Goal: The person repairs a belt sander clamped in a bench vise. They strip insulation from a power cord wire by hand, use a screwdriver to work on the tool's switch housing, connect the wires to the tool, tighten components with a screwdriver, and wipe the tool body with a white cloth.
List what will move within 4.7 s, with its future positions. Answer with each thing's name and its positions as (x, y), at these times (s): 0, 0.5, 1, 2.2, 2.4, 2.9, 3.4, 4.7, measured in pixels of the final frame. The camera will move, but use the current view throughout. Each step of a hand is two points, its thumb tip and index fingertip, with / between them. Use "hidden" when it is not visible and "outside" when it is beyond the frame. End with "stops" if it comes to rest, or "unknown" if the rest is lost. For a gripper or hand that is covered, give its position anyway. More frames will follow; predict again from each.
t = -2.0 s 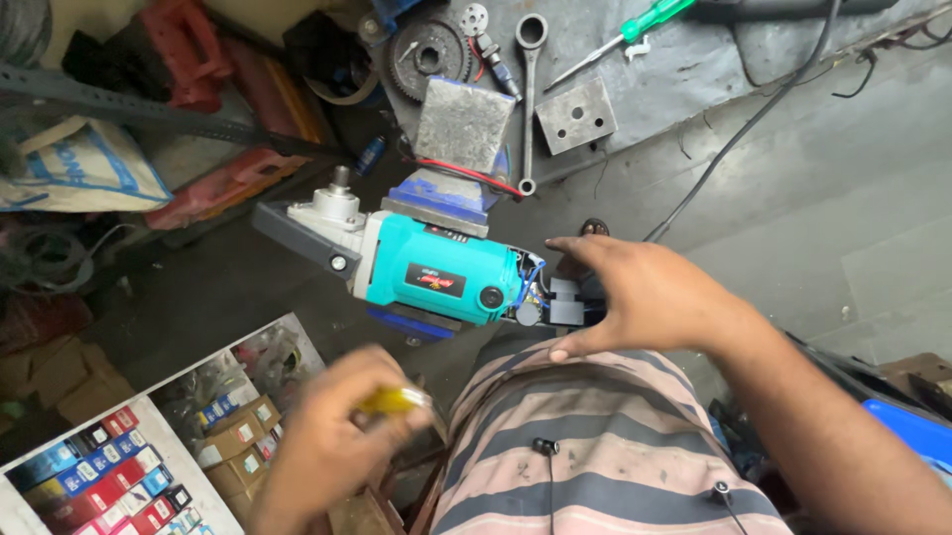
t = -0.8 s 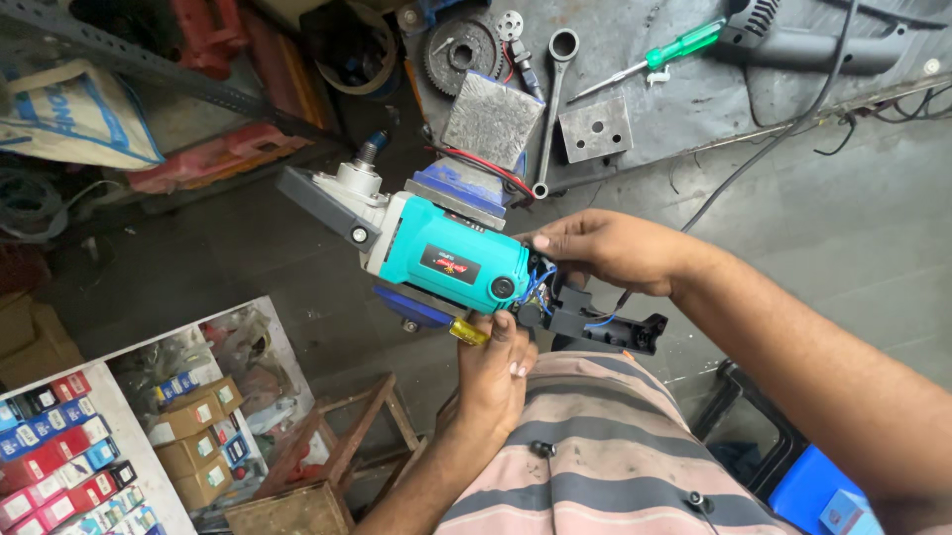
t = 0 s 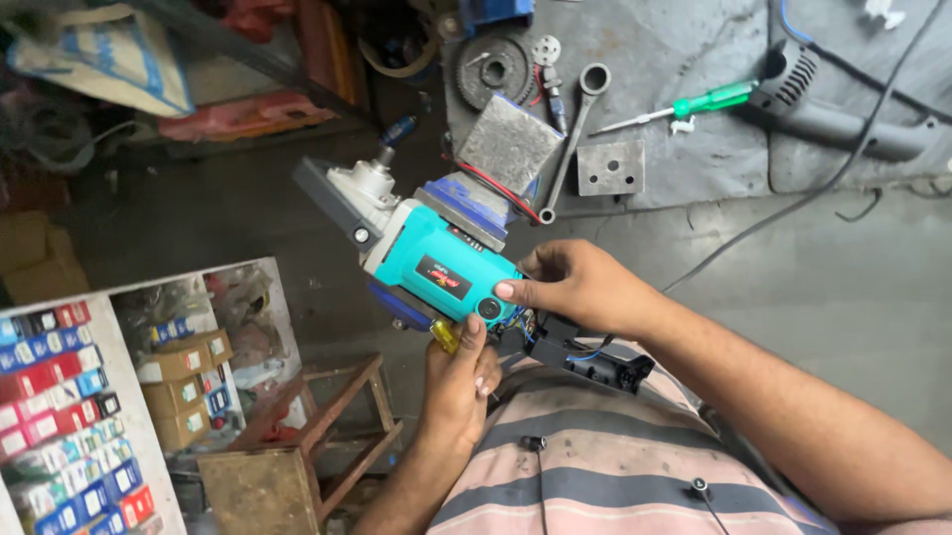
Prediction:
yellow-handled screwdriver: (445, 336) (451, 329) (470, 312) (461, 312) (461, 309) (495, 320) hidden (490, 322)
white cloth: hidden outside outside outside outside (712, 243) (588, 317) (538, 296)
black switch housing with wires: (588, 357) (586, 347) (569, 340) (570, 335) (567, 329) (609, 340) (656, 352) (615, 328)
left hand: (471, 322)/(479, 338) (480, 310)/(490, 307) (520, 295)/(508, 288) (508, 294)/(492, 281) (514, 292)/(502, 273) (537, 315)/(521, 280) (539, 315)/(540, 317) (519, 328)/(532, 300)
right hand: (462, 281)/(473, 284) (524, 269)/(509, 265) (540, 311)/(529, 276) outside outside (556, 328)/(558, 303) (460, 331)/(515, 264) (586, 259)/(585, 246)

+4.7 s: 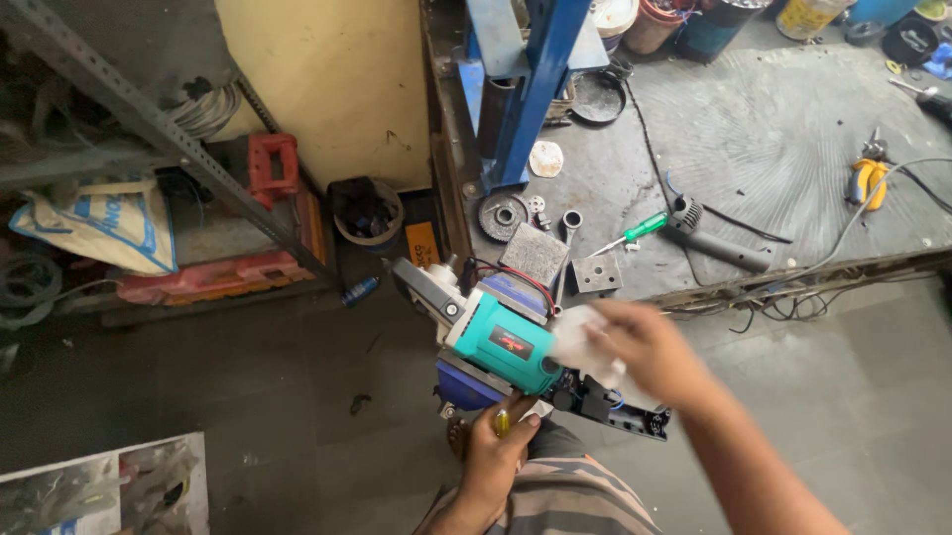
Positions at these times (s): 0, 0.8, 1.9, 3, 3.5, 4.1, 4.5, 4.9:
white cloth: (583, 342) (573, 347) (549, 326) (564, 345) (559, 331) (568, 342) (566, 336) (567, 332)
black switch housing with wires: (613, 409) (657, 420) (664, 419) (652, 424) hidden hidden hidden hidden
left hand: (532, 421)/(535, 397) (543, 416)/(543, 407) (534, 410)/(535, 425) (517, 410)/(516, 425) (534, 422)/(533, 422) (529, 421)/(524, 428) (527, 425)/(530, 427) (528, 427)/(536, 409)
right hand: (589, 336)/(583, 330) (564, 412)/(551, 389) (514, 404)/(552, 333) (515, 411)/(556, 347) (527, 399)/(565, 341) (528, 411)/(570, 347) (532, 421)/(567, 346) (533, 427)/(562, 348)

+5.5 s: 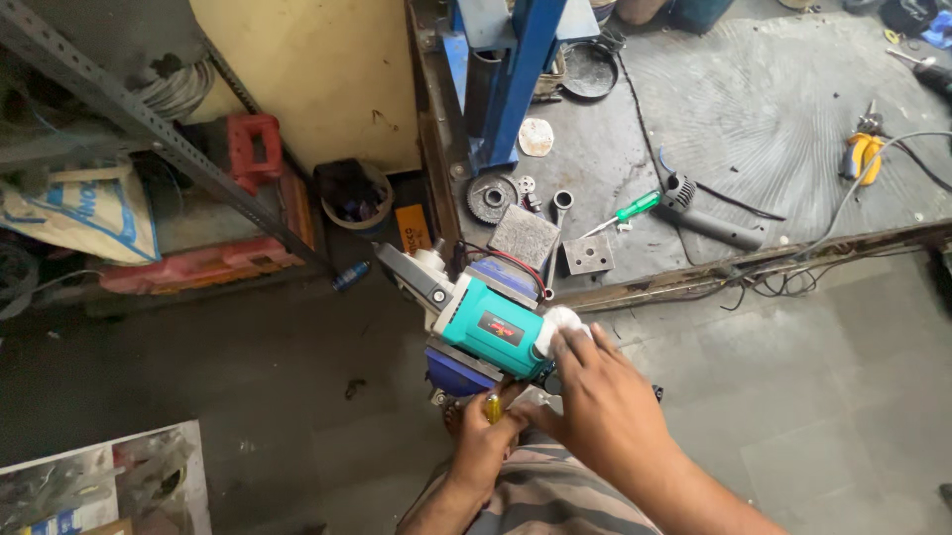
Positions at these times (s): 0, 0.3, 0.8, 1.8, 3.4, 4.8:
yellow-handled screwdriver: (492, 407) (487, 408) (461, 412) hidden hidden (524, 331)
white cloth: (559, 325) (558, 327) (563, 327) (562, 330) (769, 364) (791, 69)
gray vented handle cover: (705, 221) (705, 221) (705, 221) (705, 221) (705, 221) (684, 219)
black switch housing with wires: (656, 392) (649, 396) (624, 406) hidden hidden (616, 377)
left hand: (522, 412)/(522, 390) (514, 418)/(521, 392) (501, 418)/(508, 377) (509, 388)/(507, 350) (693, 405)/(706, 367) (565, 318)/(551, 298)
right hand: (521, 411)/(558, 329) (516, 410)/(555, 328) (509, 419)/(542, 351) (537, 367)/(566, 331) (737, 335)/(738, 316) (674, 239)/(685, 202)

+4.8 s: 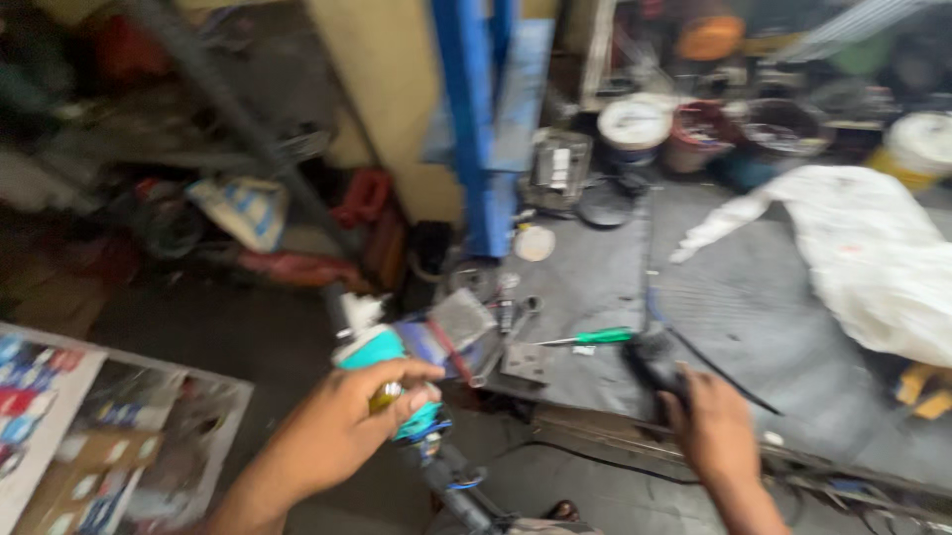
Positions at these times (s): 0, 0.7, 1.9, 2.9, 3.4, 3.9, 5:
yellow-handled screwdriver: (387, 395) (422, 476) hidden (412, 491) (431, 533) (439, 513) (394, 497)
gray vented handle cover: (660, 372) (557, 445) (637, 362) (649, 371) stops
black switch housing with wires: (454, 483) hidden (462, 472) (472, 496) (474, 494) (488, 505) (484, 522)
left hand: (427, 400)/(436, 380) (443, 484)/(458, 470) (456, 467)/(440, 479) (438, 478)/(433, 479) (426, 471)/(449, 469) (428, 457)/(445, 469) (411, 472)/(414, 493)
right hand: (661, 392)/(683, 357) (578, 500)/(587, 457) (644, 392)/(657, 358) (469, 504)/(467, 462) (466, 511)/(486, 456) (475, 505)/(486, 453) (467, 445)/(455, 456)

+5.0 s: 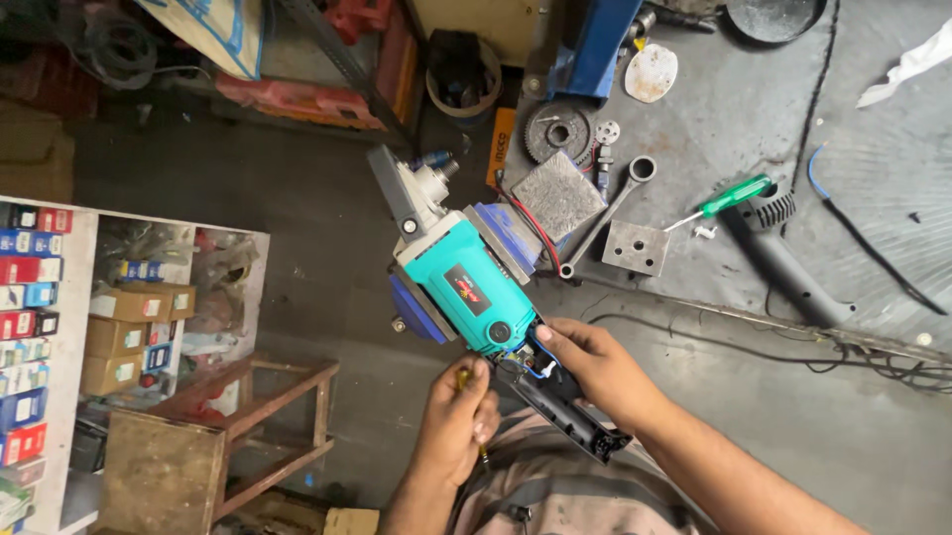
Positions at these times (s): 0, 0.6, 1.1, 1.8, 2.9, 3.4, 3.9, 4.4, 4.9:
yellow-handled screwdriver: (466, 383) (492, 401) (508, 411) (502, 401) (489, 406) (471, 403) (467, 398) (463, 400) (471, 390)
black switch housing with wires: (559, 404) (571, 414) (591, 419) (579, 419) (569, 426) (564, 439) (554, 427) (565, 388) (560, 404)
black power cord: (729, 348) (729, 348) (729, 348) (729, 348) (729, 348) (786, 408) (783, 400) stops
left hand: (482, 361)/(484, 378) (524, 425)/(531, 348) (534, 442)/(544, 383) (543, 438)/(548, 405) (541, 428)/(531, 405) (519, 429)/(496, 420) (517, 413)/(498, 400) (517, 384)/(473, 350) (529, 396)/(523, 365)
right hand: (545, 336)/(525, 341) (568, 440)/(599, 387) (572, 415)/(590, 383) (564, 451)/(590, 399) (545, 474)/(573, 387) (617, 513)/(609, 468) (596, 472)/(587, 434) (596, 417)/(594, 412) (582, 427)/(572, 412)

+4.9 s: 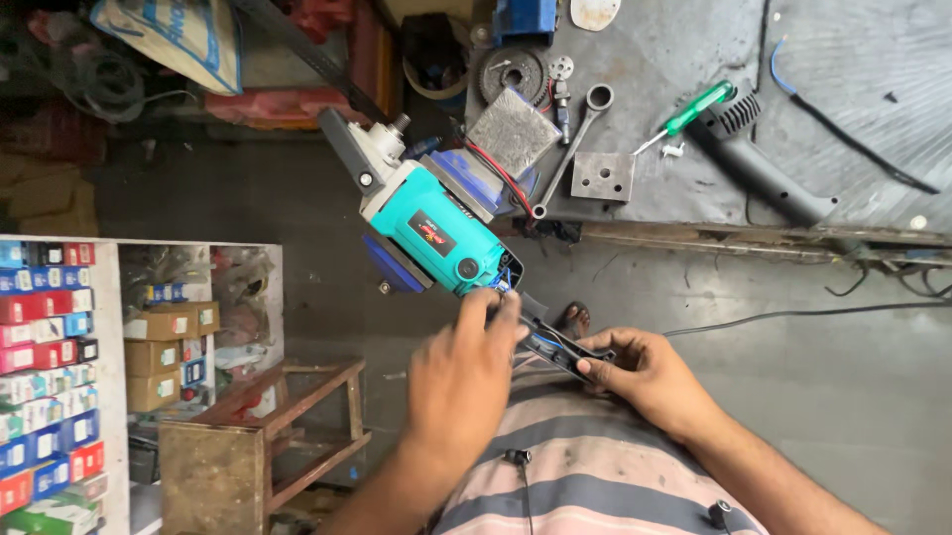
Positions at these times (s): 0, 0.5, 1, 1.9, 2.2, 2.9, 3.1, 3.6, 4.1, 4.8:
yellow-handled screwdriver: (466, 345) (478, 337) (503, 341) (519, 393) (528, 402) (533, 364) (534, 363) (522, 375) (627, 159) (670, 108)
black switch housing with wires: (556, 345) (548, 340) (549, 341) (534, 344) (535, 349) (548, 346) (552, 344) (551, 349) (530, 345) (522, 350)
black power cord: (788, 312) (788, 312) (788, 312) (788, 312) (808, 319) (771, 324) (770, 330) (778, 321) (898, 315) (898, 315)
small white plastic cord clamp: (672, 150) (672, 150) (672, 150) (672, 150) (672, 150) (672, 150) (672, 150) (672, 150) (672, 150) (649, 207)
left hand: (518, 335)/(509, 307) (522, 330)/(507, 343) (547, 335)/(543, 321) (547, 408)/(521, 400) (550, 418)/(528, 385) (581, 366)/(573, 355) (584, 364)/(580, 355) (559, 385)/(564, 381) (621, 173)/(629, 138) (653, 155)/(649, 156)
right hand: (585, 367)/(576, 356) (582, 363)/(573, 356) (596, 368)/(580, 345) (584, 373)/(572, 352) (610, 369)/(569, 354) (623, 418)/(627, 397) (617, 405)/(618, 384) (607, 384)/(601, 348) (577, 382)/(560, 363) (563, 388)/(547, 356)

